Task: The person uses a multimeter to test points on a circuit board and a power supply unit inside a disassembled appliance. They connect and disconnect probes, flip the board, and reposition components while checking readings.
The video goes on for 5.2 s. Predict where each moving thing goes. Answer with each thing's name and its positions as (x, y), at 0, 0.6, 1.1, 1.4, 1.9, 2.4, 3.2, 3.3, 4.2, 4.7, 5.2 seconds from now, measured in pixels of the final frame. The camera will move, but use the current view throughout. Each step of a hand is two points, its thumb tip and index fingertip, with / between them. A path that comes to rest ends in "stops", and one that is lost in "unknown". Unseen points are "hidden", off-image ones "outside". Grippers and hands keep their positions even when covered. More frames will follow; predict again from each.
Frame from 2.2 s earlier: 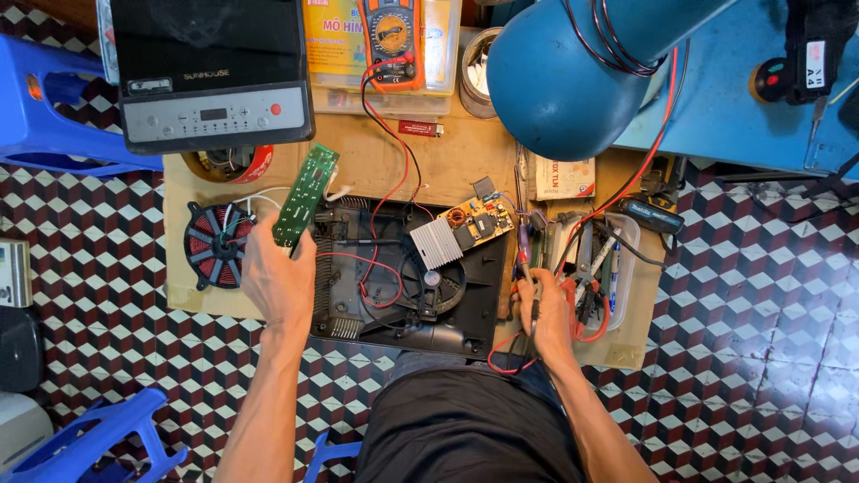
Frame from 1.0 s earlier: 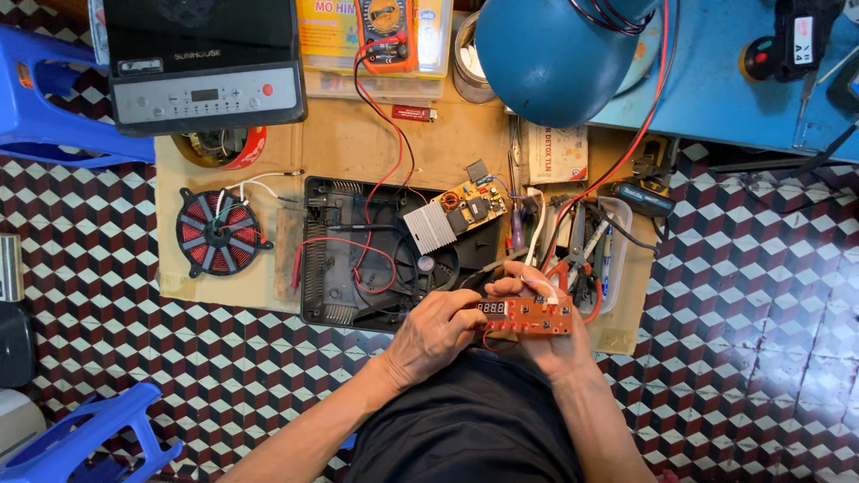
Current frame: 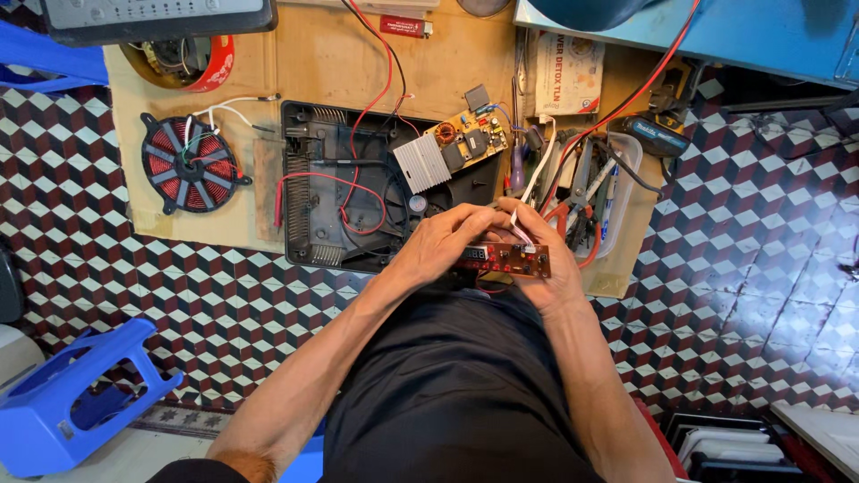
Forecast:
narrow red and green display board with white cable: (499, 258) (460, 250) (471, 255) (476, 248) (476, 244) (476, 242) (469, 241) (469, 240) (467, 233) (463, 225) (461, 226)
power supply board with heatsink: (451, 149) (451, 149) (451, 149) (451, 149) (451, 149) (451, 149) (454, 147) (453, 147) (454, 147) (449, 170) (444, 175)
left hand: (485, 215)/(495, 219) (486, 249)/(474, 229) (477, 227)/(470, 210) (491, 169)/(503, 171) (493, 166)/(506, 176) (482, 173)/(480, 164) (430, 191)/(410, 130) (430, 191)/(411, 130) (417, 167)/(413, 145) (401, 162)/(418, 184) (394, 162)/(416, 184)
right hand: (526, 207)/(503, 203) (555, 173)/(536, 163) (516, 188)/(509, 179) (509, 198)/(506, 187) (504, 198)/(503, 189) (505, 176)/(508, 171) (530, 157)/(528, 152) (530, 156)/(526, 153) (533, 142)/(527, 135) (517, 129)/(512, 125) (500, 129)/(495, 131)

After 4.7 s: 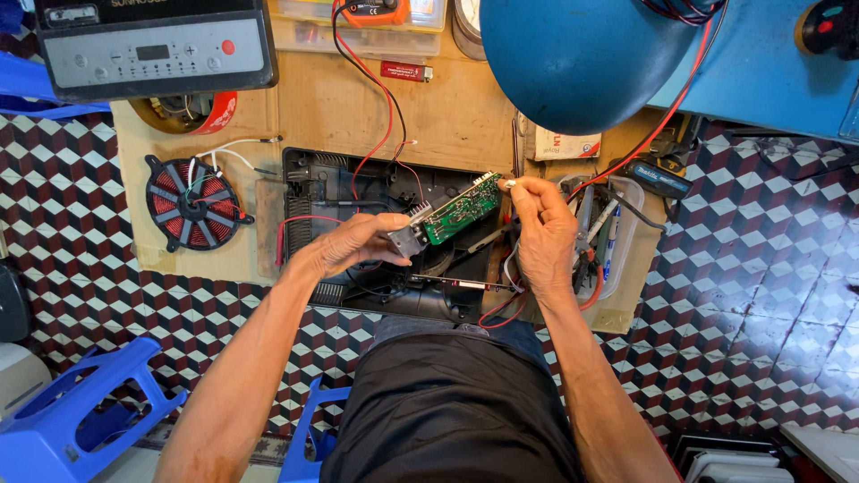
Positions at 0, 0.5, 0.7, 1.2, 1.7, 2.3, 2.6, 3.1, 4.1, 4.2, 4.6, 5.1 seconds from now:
narrow red and green display board with white cable: (464, 283) (462, 277) (461, 277) (468, 276) (480, 278) (480, 271) (480, 270) (478, 268) stops
power supply board with heatsink: (450, 217) (444, 220) (444, 221) (454, 218) (455, 213) (455, 199) stops
left hand: (402, 218)/(419, 233) (395, 215)/(417, 230) (396, 218)/(416, 236) (425, 256)/(413, 206) (425, 256)/(415, 204) (432, 242)/(421, 181) (433, 242)/(422, 179) (433, 241)/(423, 179) (432, 240)/(421, 176) (434, 242)/(423, 177) (425, 239)/(417, 178) (423, 238)/(410, 181)
right hand: (517, 190)/(512, 184) (500, 182)/(495, 182) (500, 182)/(496, 181) (530, 197)/(523, 195) (531, 207)/(527, 201) (516, 204)/(518, 196) (511, 201)/(511, 195) (508, 201)/(509, 196) (506, 201)/(508, 193) (504, 201)/(508, 193) stops

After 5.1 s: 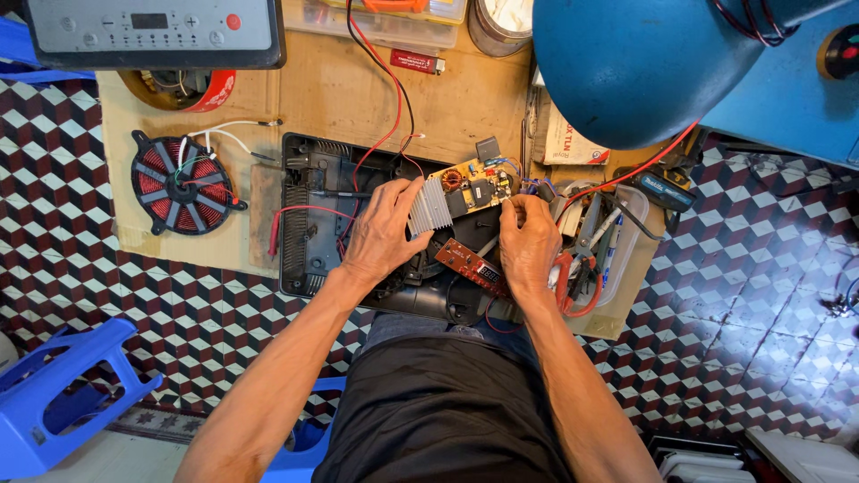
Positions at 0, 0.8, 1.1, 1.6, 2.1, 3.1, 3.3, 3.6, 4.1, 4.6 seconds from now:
narrow red and green display board with white cable: (476, 270) (473, 268) (474, 271) (475, 273) (475, 271) (698, 269) (665, 256) (533, 197) (458, 97) (387, 115)
power supply board with heatsink: (458, 196) (455, 196) (454, 196) (456, 197) (466, 206) (485, 231) (470, 254) (443, 270) (434, 256) (428, 263)
black-tipped multimeter probe: (486, 246) (486, 246) (486, 246) (486, 246) (486, 246) (486, 246) (486, 246) (486, 246) (486, 246) (490, 270)
left hand: (427, 236)/(418, 178) (427, 236)/(420, 180) (426, 236)/(418, 180) (425, 234)/(418, 179) (425, 236)/(419, 181) (437, 226)/(431, 198) (408, 236)/(416, 236) (389, 245)/(414, 259) (379, 252)/(398, 262) (480, 297)/(468, 279)
right hand: (508, 202)/(514, 203) (507, 203)/(512, 205) (505, 204)/(511, 205) (507, 203)/(514, 203) (481, 299)/(498, 261) (706, 265)/(693, 219) (686, 240)/(648, 210) (543, 185)/(531, 173) (480, 87)/(470, 95) (518, 272)/(529, 261)

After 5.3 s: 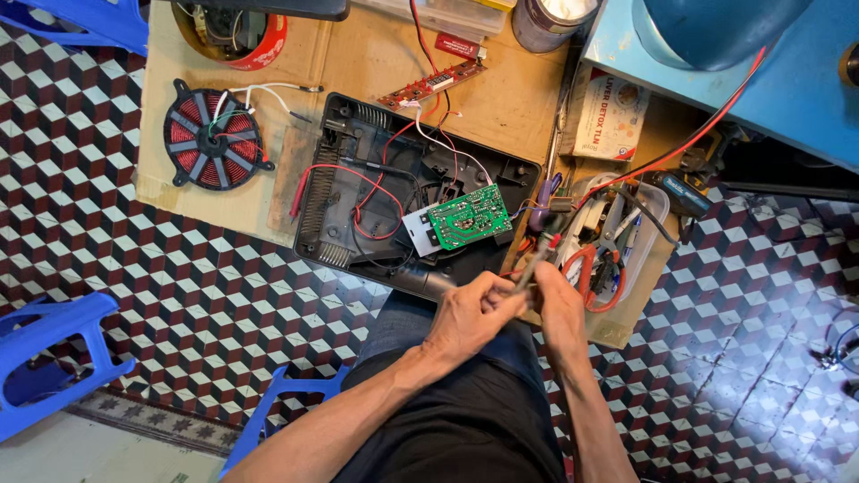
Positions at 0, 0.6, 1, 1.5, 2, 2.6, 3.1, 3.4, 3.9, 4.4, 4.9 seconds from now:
red-tipped multimeter probe: (549, 255) (483, 260) (442, 278) (393, 252) (429, 200) (449, 199) (457, 203) (446, 203) (452, 204) (449, 200) (444, 199)
black-tipped multimeter probe: (530, 267) (509, 267) (508, 264) (628, 220) (613, 209) (579, 206) (564, 228) (553, 218) (562, 220) (573, 200) (550, 199)
left hand: (519, 302)/(509, 290) (467, 285)/(465, 252) (444, 269)/(439, 250) (407, 243)/(404, 227) (441, 195)/(449, 197) (457, 190)/(461, 203) (467, 202)/(468, 193) (455, 197)/(462, 195) (477, 201)/(466, 192) (475, 197)/(472, 192) (471, 196)/(468, 194)
right hand: (546, 266)/(529, 260) (498, 277)/(491, 273) (511, 276)/(496, 278) (632, 232)/(629, 193) (583, 196)/(582, 184) (558, 202)/(557, 186) (533, 199)/(535, 192) (522, 200)/(526, 192) (531, 196)/(533, 188) (544, 189)/(550, 184) (523, 196)/(527, 193)

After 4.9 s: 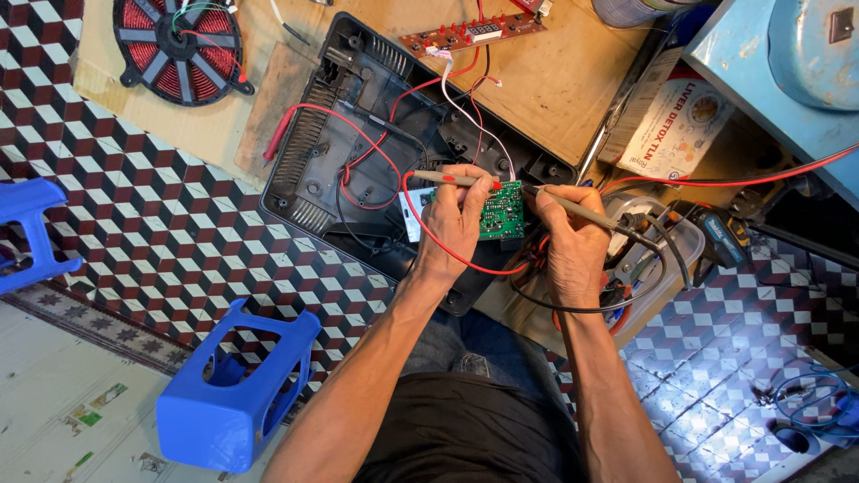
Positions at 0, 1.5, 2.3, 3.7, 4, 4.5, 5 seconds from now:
right hand: (545, 197)/(550, 192) (537, 194)/(541, 185) (534, 190)/(539, 186) (532, 196)/(534, 194) stops

